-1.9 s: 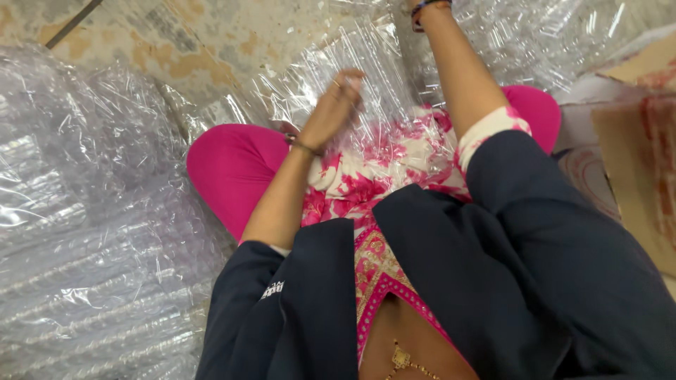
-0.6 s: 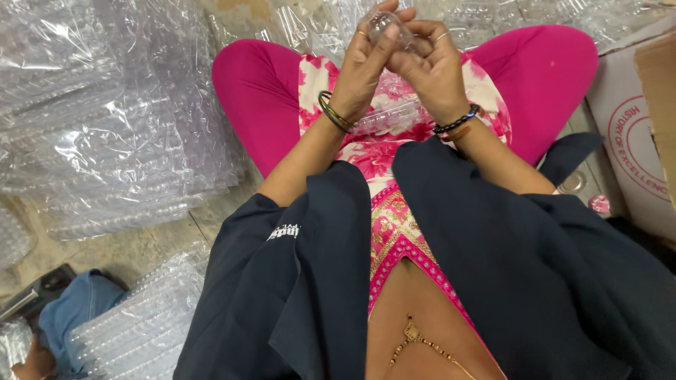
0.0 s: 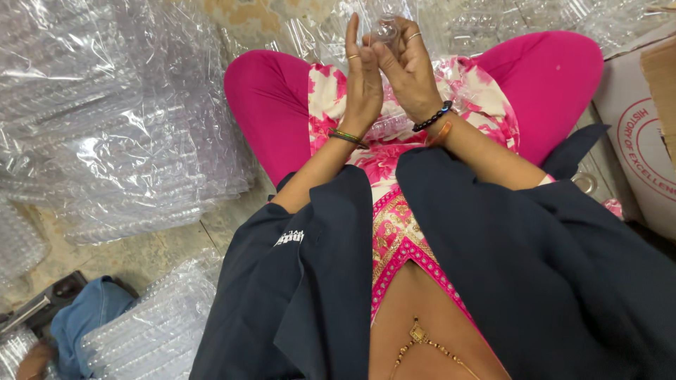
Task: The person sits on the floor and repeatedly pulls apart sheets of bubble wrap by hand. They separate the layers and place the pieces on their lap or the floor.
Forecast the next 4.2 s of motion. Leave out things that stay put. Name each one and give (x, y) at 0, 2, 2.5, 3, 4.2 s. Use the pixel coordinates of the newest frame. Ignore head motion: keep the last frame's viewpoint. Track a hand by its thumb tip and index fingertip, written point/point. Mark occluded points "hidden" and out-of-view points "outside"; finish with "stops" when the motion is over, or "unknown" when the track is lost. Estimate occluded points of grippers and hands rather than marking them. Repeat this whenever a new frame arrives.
clear ribbed plastic bottle: (389, 127) (398, 109) (411, 131) (396, 126) (396, 126)
clear ribbed plastic bottle: (384, 34) (449, 101) hidden hidden hidden
left hand: (364, 53)/(349, 15) (394, 128)/(394, 99) (420, 139)/(426, 114) (383, 65)/(388, 57) (373, 41)/outside
right hand: (379, 50)/(384, 22) (450, 101)/(451, 97) unknown

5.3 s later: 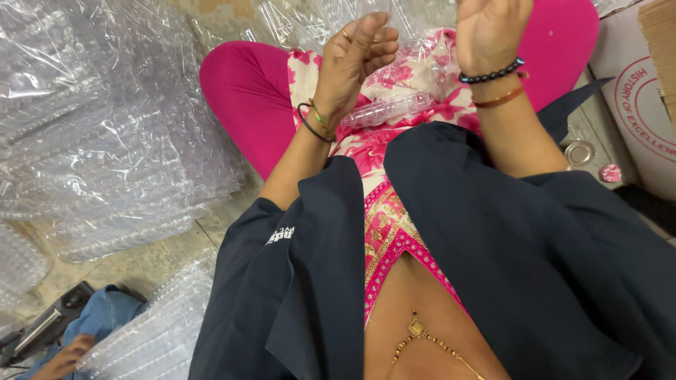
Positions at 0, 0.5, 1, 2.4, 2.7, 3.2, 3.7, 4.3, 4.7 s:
clear ribbed plastic bottle: (387, 109) (387, 109) (387, 109) (387, 109) (387, 109) (387, 109) (393, 88) (383, 66) (385, 71)
clear ribbed plastic bottle: hidden hidden hidden outside (395, 19) (421, 48) (439, 70) (385, 53) (391, 55)
left hand: (370, 28)/(385, 16) (414, 56)/outside (428, 41)/(437, 18) (358, 5)/outside (370, 3)/outside unknown

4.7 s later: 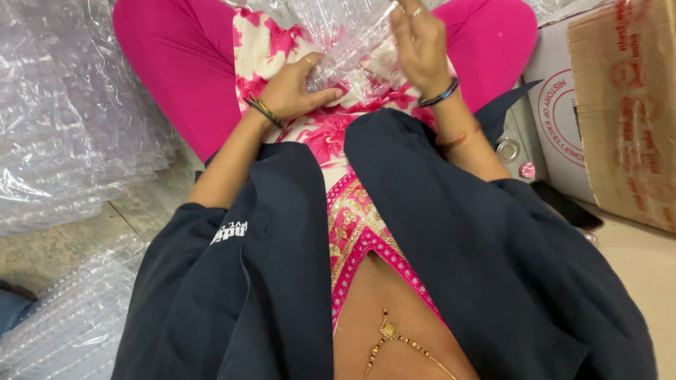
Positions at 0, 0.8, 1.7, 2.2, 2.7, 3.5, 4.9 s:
clear ribbed plastic bottle: (354, 49) outside outside (359, 15) (338, 43) (335, 27) hidden
clear ribbed plastic bottle: (354, 34) outside outside outside (343, 16) (347, 1) (465, 31)
left hand: (337, 90)/(323, 56) (331, 12)/outside (339, 38)/outside (316, 29)/(327, 17) (289, 12)/(336, 18) outside/(344, 14) (386, 99)/(375, 72)
right hand: (407, 6)/(409, 7) outside unknown

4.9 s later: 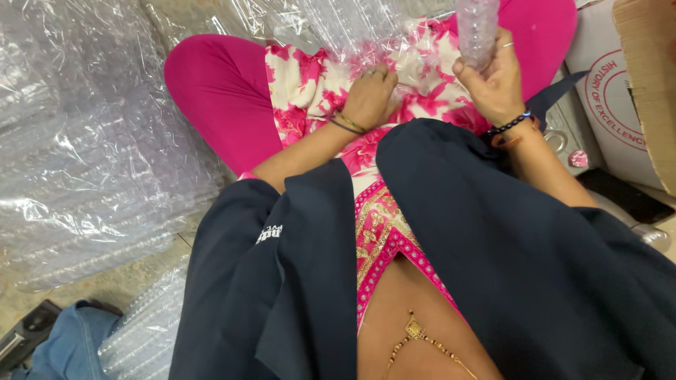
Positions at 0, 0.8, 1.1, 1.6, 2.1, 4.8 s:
clear ribbed plastic bottle: (477, 30) (416, 18) (470, 19) (495, 77) (476, 55) hidden
clear plastic bag of bottles: (359, 26) (340, 26) (358, 23) (349, 17) (398, 46) (343, 4)
left hand: (405, 103)/(392, 79) (387, 3)/(388, 6) (393, 70)/(409, 51) (401, 66)/(420, 0) (500, 141)/(583, 104) unknown
right hand: (458, 66)/(478, 33) (400, 36)/outside (446, 37)/(476, 7) (508, 140)/(531, 108) (518, 73)/(526, 59) outside

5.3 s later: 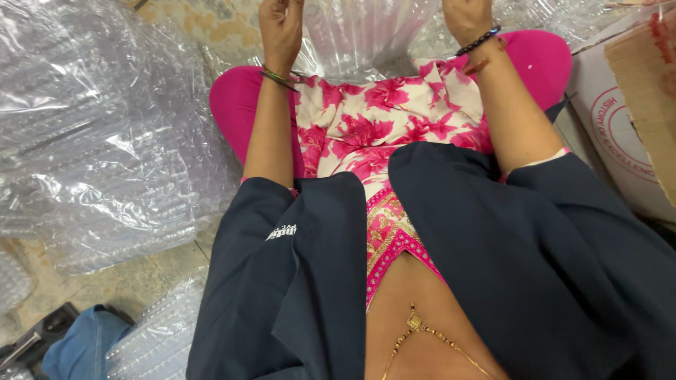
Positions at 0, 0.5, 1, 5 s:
clear plastic bag of bottles: (364, 32) (377, 40) (386, 51) hidden

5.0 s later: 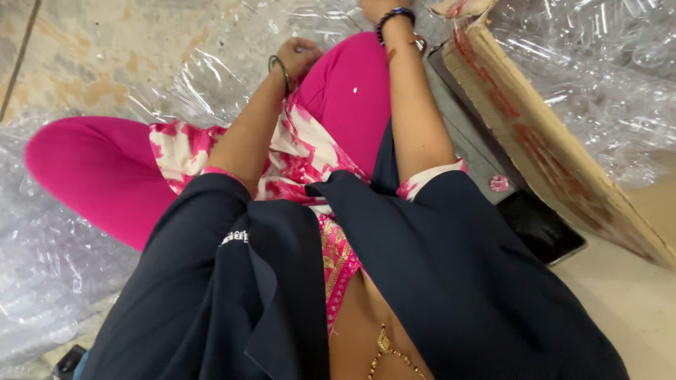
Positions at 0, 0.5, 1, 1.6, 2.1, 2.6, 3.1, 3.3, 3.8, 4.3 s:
clear ribbed plastic bottle: hidden hidden (242, 49) (252, 60) (249, 61) (245, 70) (248, 56) (229, 62) (237, 72) (254, 61)

